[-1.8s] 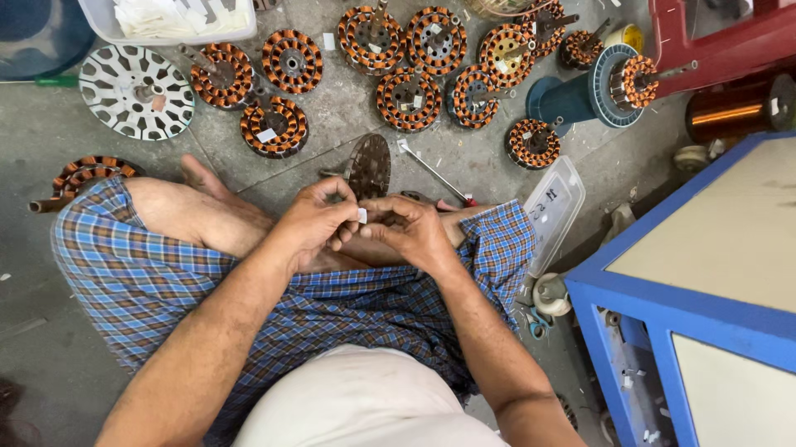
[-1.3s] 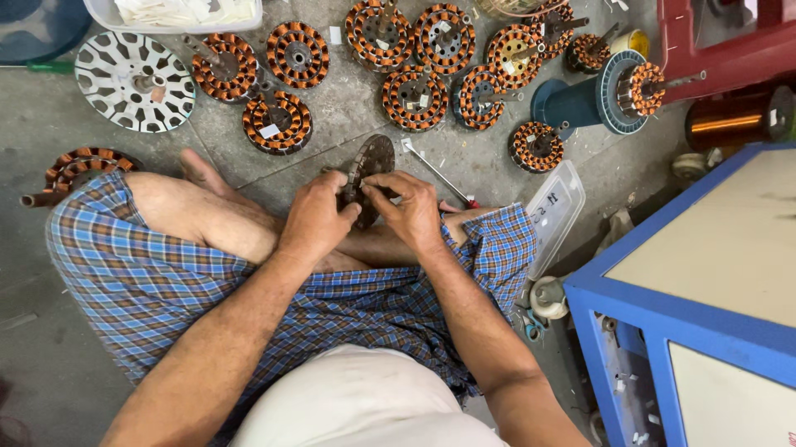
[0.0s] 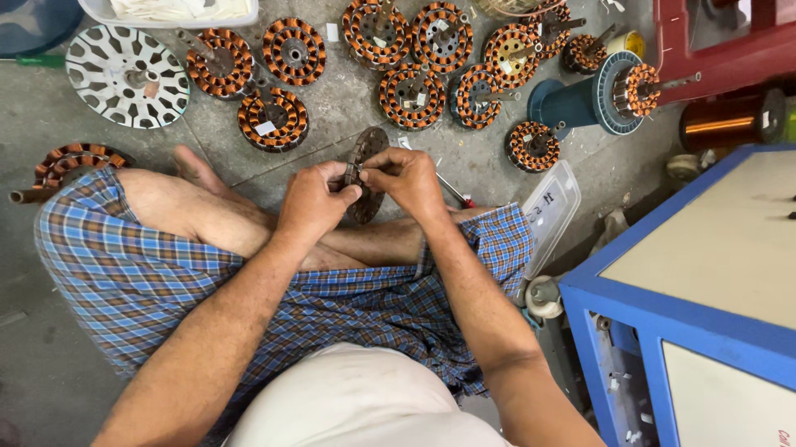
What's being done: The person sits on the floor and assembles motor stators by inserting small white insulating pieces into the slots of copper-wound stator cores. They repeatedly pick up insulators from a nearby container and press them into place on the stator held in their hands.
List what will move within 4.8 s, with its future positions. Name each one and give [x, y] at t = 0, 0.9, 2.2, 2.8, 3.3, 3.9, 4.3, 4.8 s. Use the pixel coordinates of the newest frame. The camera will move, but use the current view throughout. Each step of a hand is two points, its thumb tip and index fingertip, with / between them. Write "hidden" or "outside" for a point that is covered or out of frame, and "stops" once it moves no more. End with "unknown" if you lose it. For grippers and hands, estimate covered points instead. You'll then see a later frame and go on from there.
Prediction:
small white insulating piece: hidden hidden hidden [381, 182] [387, 215] [366, 175] stops
left hand: [358, 190]/[352, 172] [360, 184]/[340, 156] [313, 123]/[293, 100] [374, 187]/[376, 184] [386, 208]/[377, 209] [363, 199]/[350, 174] [359, 199]/[349, 176] [363, 195]/[351, 164]
right hand: [364, 173]/[366, 167] [333, 117]/[327, 107] outside [392, 188]/[390, 179] [393, 227]/[392, 208] [372, 181]/[371, 170] [367, 177]/[369, 166] [376, 176]/[375, 169]

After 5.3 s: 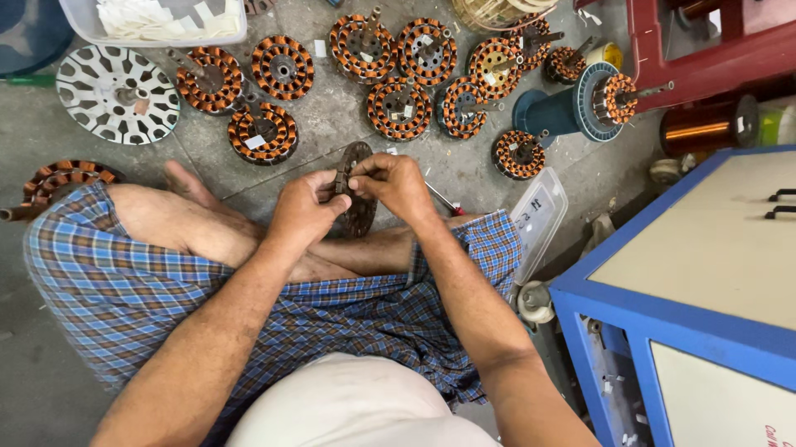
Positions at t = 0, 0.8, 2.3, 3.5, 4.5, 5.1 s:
dark unwound stator core with shaft: [356, 189] [357, 191] [346, 181] [376, 184] [366, 193] [360, 198]
small white insulating piece: hidden hidden outside [380, 210] [360, 182] [352, 184]
left hand: [350, 200]/[344, 176] [349, 198]/[334, 177] [337, 165]/[311, 128] [374, 215]/[373, 213] [357, 206]/[337, 179] [353, 211]/[337, 182]
right hand: [353, 181]/[355, 175] [351, 178]/[347, 166] outside [389, 224]/[388, 210] [366, 189]/[367, 178] [360, 188]/[361, 179]

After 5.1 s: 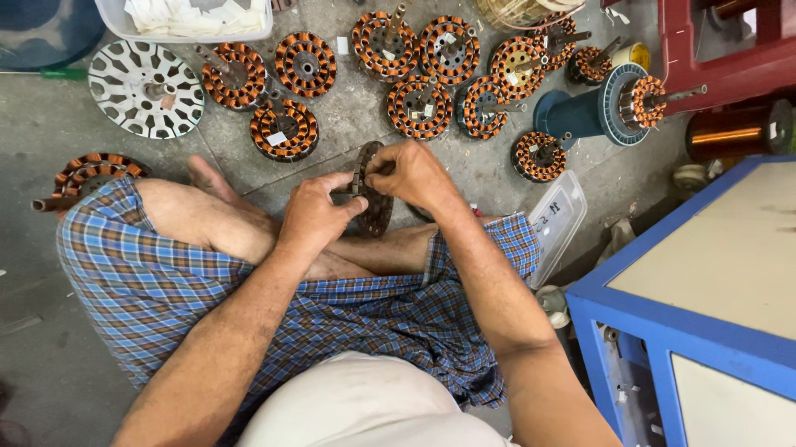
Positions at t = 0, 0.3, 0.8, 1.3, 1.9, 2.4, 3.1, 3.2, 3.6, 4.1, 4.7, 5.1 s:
small white insulating piece: hidden hidden hidden hidden hidden hidden hidden hidden hidden [372, 203] [360, 184] [365, 185]
left hand: [365, 204]/[349, 174] [363, 204]/[347, 175] [363, 204]/[351, 180] [363, 200]/[346, 177] [367, 191]/[345, 162] [351, 163]/[333, 124] [357, 165]/[341, 120] [364, 171]/[352, 136] [377, 210]/[377, 204] [365, 204]/[356, 197] [359, 209]/[346, 183] [362, 209]/[349, 186]
right hand: [372, 180]/[373, 172] [368, 182]/[371, 172] [368, 182]/[368, 175] [369, 184]/[367, 173] [372, 189]/[367, 173] [343, 210]/[341, 180] [368, 193]/[369, 181] [374, 187]/[377, 177] [388, 209]/[389, 205] [379, 211]/[381, 196] [369, 192]/[366, 180] [371, 192]/[371, 175]

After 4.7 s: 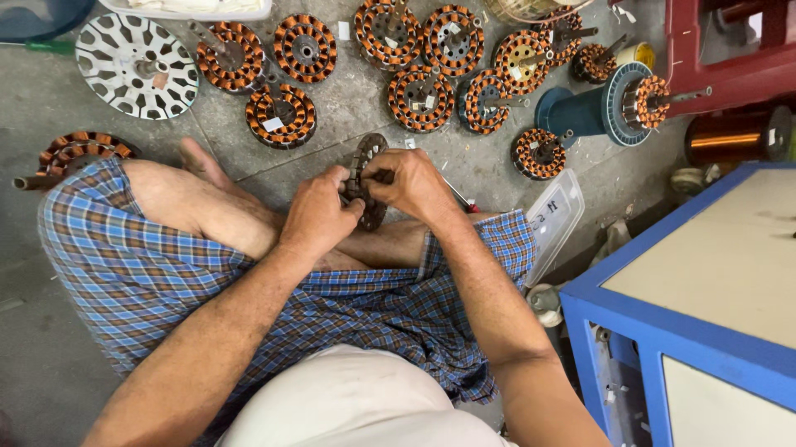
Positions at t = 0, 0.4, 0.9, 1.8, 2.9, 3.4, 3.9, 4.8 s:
dark unwound stator core with shaft: [368, 183] [372, 181] [368, 182] [371, 179] [377, 152] [378, 179] stops
small white insulating piece: hidden hidden hidden hidden hidden hidden [378, 158] [378, 206]
left hand: [361, 203]/[348, 175] [363, 202]/[351, 179] [363, 202]/[352, 183] [364, 194]/[348, 174] [368, 169]/[340, 124] [315, 113]/[317, 101] [368, 161]/[371, 155] [374, 199]/[369, 197]
right hand: [371, 186]/[369, 173] [373, 186]/[374, 168] [366, 182]/[367, 177] [371, 185]/[365, 171] outside outside [391, 170]/[391, 148] [382, 217]/[383, 201]

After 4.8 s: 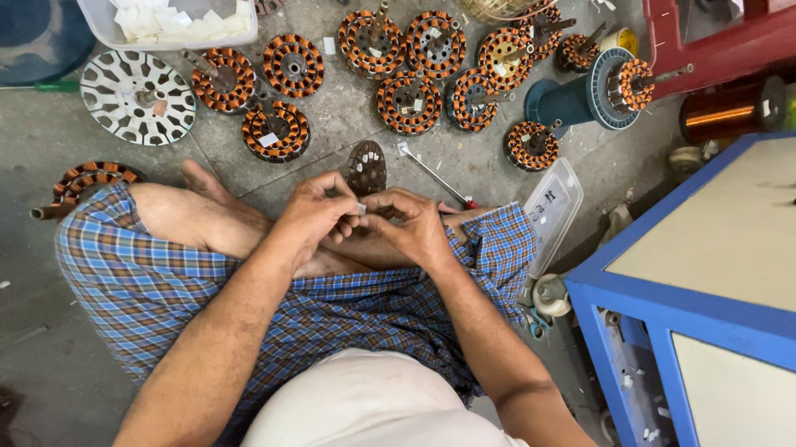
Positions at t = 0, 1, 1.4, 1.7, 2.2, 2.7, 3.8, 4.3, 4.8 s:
dark unwound stator core with shaft: [366, 174] [356, 191] [355, 188] [356, 189] [358, 187] [361, 191] [353, 177] [354, 173] [357, 195]
small white insulating piece: [361, 209] [346, 179] [348, 179] [349, 178] [347, 178] hidden hidden hidden hidden
small white insulating piece: hidden hidden hidden hidden hidden hidden hidden outside [347, 180]
left hand: [357, 202]/[351, 200] [343, 203]/[333, 183] [343, 200]/[333, 180] [346, 200]/[333, 178] [347, 195]/[332, 178] [352, 194]/[338, 176] [341, 180]/[318, 148] [336, 169]/[313, 141] [331, 162]/[345, 159]
right hand: [365, 218]/[364, 203] [353, 183]/[356, 178] [351, 190]/[354, 174] [356, 183]/[357, 179] [354, 183]/[353, 174] [360, 190]/[355, 177] [176, 35]/[169, 20] outside [354, 177]/[355, 165]

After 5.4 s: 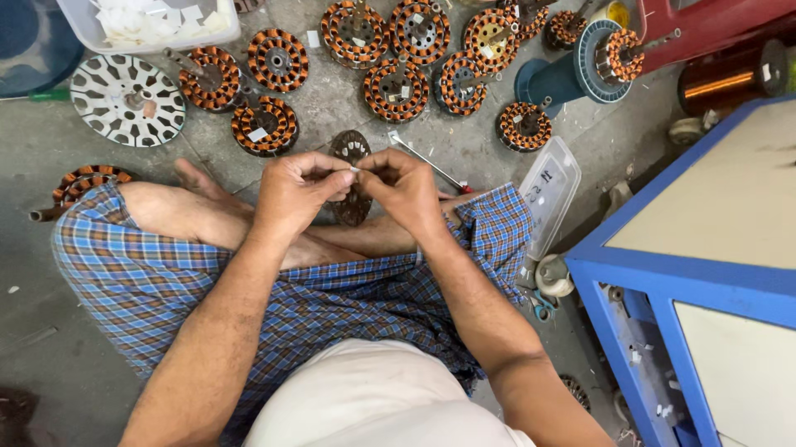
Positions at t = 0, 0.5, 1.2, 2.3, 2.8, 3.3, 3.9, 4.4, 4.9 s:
dark unwound stator core with shaft: [351, 178] [351, 178] [345, 180] [344, 179] [348, 181] [339, 164] [332, 159] [327, 163] [346, 179]
small white insulating piece: [354, 170] [345, 183] [334, 167] [333, 170] hidden hidden hidden hidden hidden
small white insulating piece: hidden hidden hidden hidden hidden hidden hidden outside [352, 183]
left hand: [349, 175]/[347, 164] [341, 178]/[336, 176] [332, 187]/[324, 167] [334, 181]/[326, 165] [337, 181]/[329, 169] [335, 182]/[319, 166] [331, 169]/[312, 145] [309, 150]/[290, 123] [347, 185]/[347, 177]
right hand: [362, 175]/[361, 167] [350, 193]/[347, 174] [342, 168]/[341, 163] [339, 167]/[339, 161] [346, 177]/[343, 164] [243, 38]/[234, 14] [129, 16]/[126, 3] [171, 3]/outside [360, 184]/[359, 175]

